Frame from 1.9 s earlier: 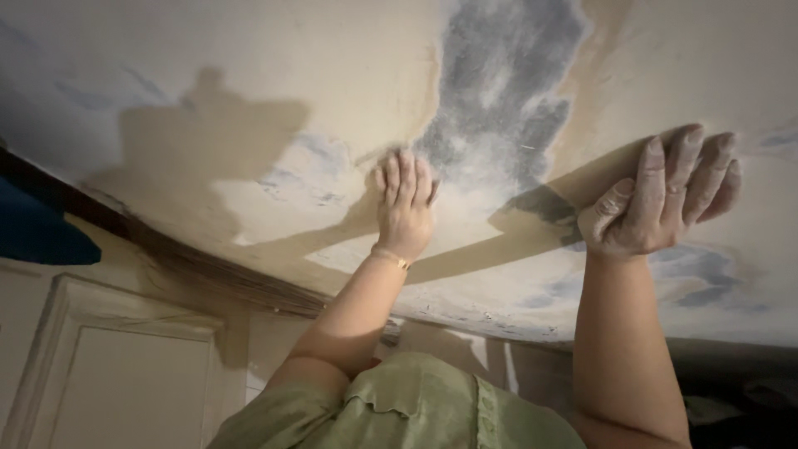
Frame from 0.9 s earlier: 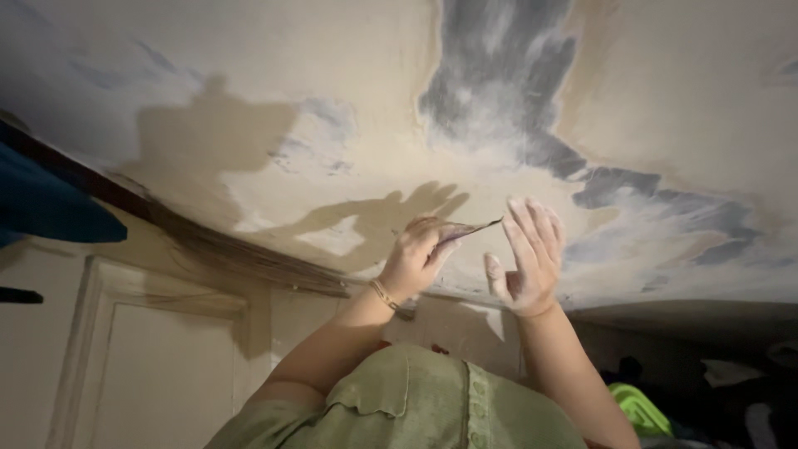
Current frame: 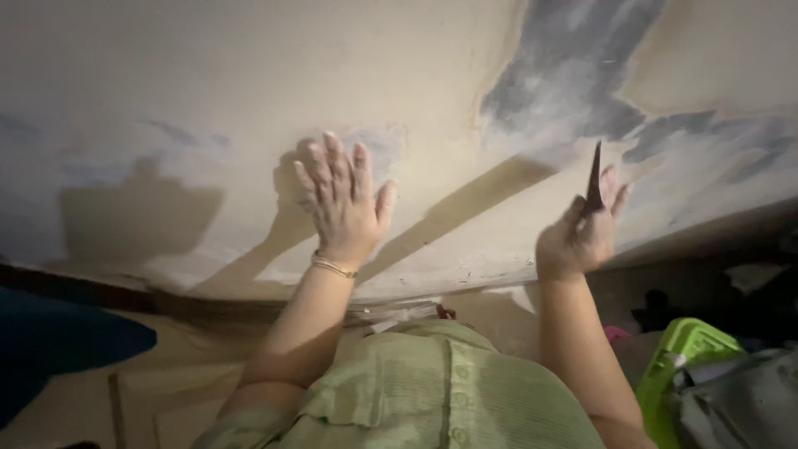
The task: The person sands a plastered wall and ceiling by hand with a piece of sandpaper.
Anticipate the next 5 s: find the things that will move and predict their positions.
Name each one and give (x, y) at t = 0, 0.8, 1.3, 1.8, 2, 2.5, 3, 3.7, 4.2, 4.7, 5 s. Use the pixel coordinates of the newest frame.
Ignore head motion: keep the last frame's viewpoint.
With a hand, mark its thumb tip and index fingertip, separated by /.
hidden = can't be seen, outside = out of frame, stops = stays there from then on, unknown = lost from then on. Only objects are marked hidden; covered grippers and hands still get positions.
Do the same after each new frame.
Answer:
folded piece of sandpaper: (596, 181) (448, 173) (473, 165) (490, 161) (537, 156) (508, 166) (455, 180) (505, 208) (455, 226) (430, 184) (410, 144)
left hand: (394, 183)/(359, 146) (382, 184)/(369, 148) (380, 181)/(366, 145) (383, 182)/(371, 146) (386, 182)/(374, 148) (386, 186)/(374, 152) (386, 186)/(373, 156) (431, 254)/(437, 217) (425, 244)/(427, 232) (399, 218)/(403, 202) (292, 193)/(296, 167)
right hand: (579, 196)/(591, 179) (471, 183)/(463, 165) (491, 170)/(489, 153) (501, 165)/(499, 149) (510, 170)/(525, 152) (496, 174)/(503, 160) (464, 185)/(469, 171) (517, 224)/(521, 215) (477, 260)/(487, 231) (424, 209)/(442, 185) (410, 158)/(421, 137)

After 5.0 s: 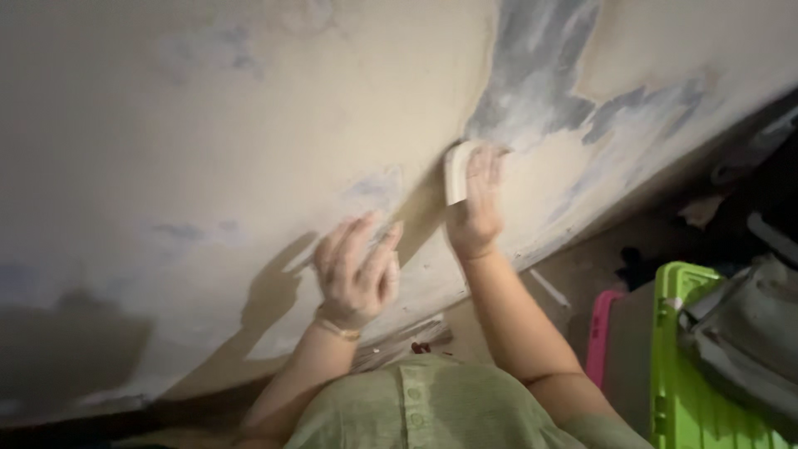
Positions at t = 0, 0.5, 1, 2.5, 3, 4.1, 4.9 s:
folded piece of sandpaper: (469, 168) (411, 200) (472, 185) (583, 156) (603, 145) (530, 153) (653, 141)
left hand: (392, 247)/(393, 222) (343, 225)/(338, 194) (333, 226)/(332, 193) (312, 236)/(309, 205) (378, 231)/(366, 194) (422, 222)/(422, 187) (427, 216)/(419, 183)
right hand: (471, 181)/(478, 159) (440, 201)/(441, 183) (472, 195)/(475, 175) (556, 165)/(567, 146) (574, 156)/(587, 135) (551, 169)/(556, 146) (624, 147)/(643, 126)

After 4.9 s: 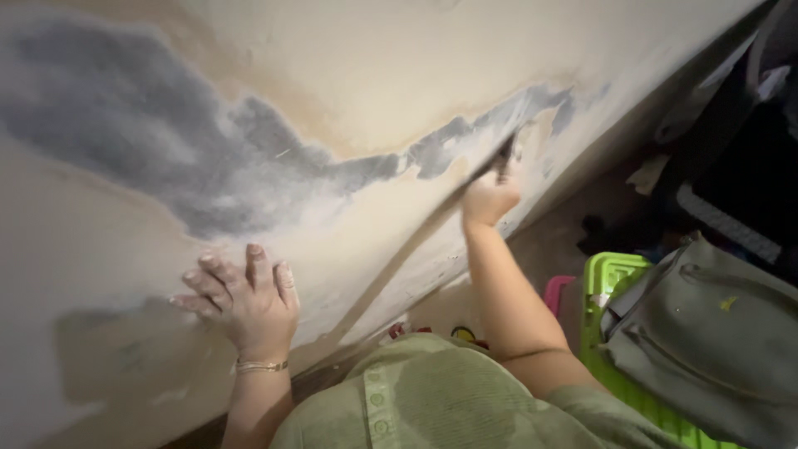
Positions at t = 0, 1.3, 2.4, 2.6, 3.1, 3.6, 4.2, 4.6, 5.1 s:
folded piece of sandpaper: (512, 151) (531, 149) (525, 151) (533, 114) (554, 97) (554, 114) (527, 129) (514, 150) (511, 150)
left hand: (286, 268)/(249, 248) (291, 264)/(247, 238) (308, 262)/(276, 240) (306, 263)/(273, 244) (303, 264)/(266, 240) (301, 263)/(258, 246) (329, 250)/(308, 230) stops
right hand: (487, 159)/(500, 136) (515, 163)/(521, 147) (516, 156)/(524, 141) (523, 141)/(532, 116) (541, 122)/(551, 97) (546, 123)/(556, 107) (515, 136)/(522, 118) (504, 154)/(509, 136) (501, 156)/(503, 138)

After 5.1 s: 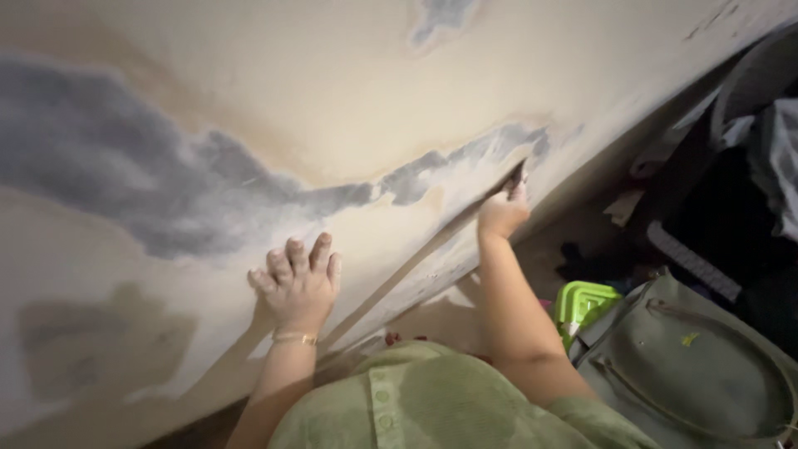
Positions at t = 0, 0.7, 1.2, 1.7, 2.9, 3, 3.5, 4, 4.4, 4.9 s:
folded piece of sandpaper: (517, 176) (491, 149) (509, 135) (516, 120) (530, 169) (533, 177) (527, 182) (526, 181) (525, 186) (528, 175)
right hand: (508, 181)/(511, 164) (480, 178)/(489, 151) (497, 166)/(506, 141) (507, 158)/(509, 133) (521, 179)/(528, 159) (524, 178)/(530, 164) (517, 183)/(527, 168) (517, 181)/(526, 170) (518, 186)/(522, 176) (524, 171)/(529, 162)

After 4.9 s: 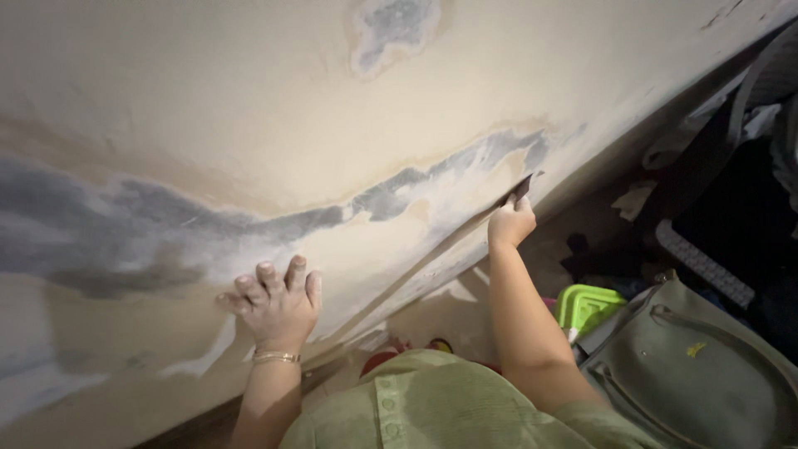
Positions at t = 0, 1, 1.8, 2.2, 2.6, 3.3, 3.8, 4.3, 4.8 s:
folded piece of sandpaper: (522, 187) (532, 186) (519, 177) (511, 148) (523, 136) (551, 152) (563, 153) (570, 149) (561, 148)
right hand: (518, 184)/(524, 174) (523, 185)/(533, 171) (506, 193)/(522, 169) (503, 177)/(509, 154) (506, 171)/(518, 144) (538, 162)/(546, 145) (547, 165)/(558, 144) (557, 158)/(560, 143) (541, 161)/(550, 141)

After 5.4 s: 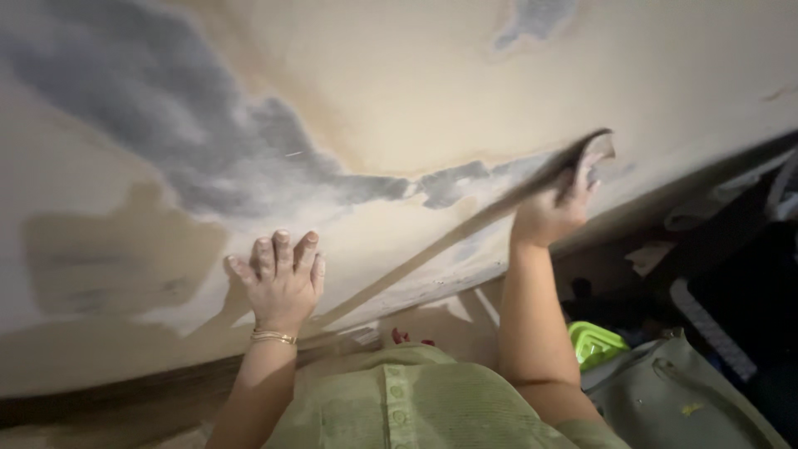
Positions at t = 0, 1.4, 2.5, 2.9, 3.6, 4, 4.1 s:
folded piece of sandpaper: (592, 156) (553, 171) (438, 184) (556, 157) (532, 166) (481, 182) (548, 171)
left hand: (322, 259)/(312, 232) (298, 266)/(284, 236) (304, 264)/(286, 240) (303, 265)/(282, 246) (298, 267)/(276, 248) (296, 268)/(271, 252) (295, 269)/(270, 252)
right hand: (557, 170)/(574, 149) (527, 179)/(539, 159) (457, 191)/(458, 173) (528, 175)/(546, 153) (528, 172)/(536, 155) (495, 193)/(496, 173) (537, 176)/(544, 161)

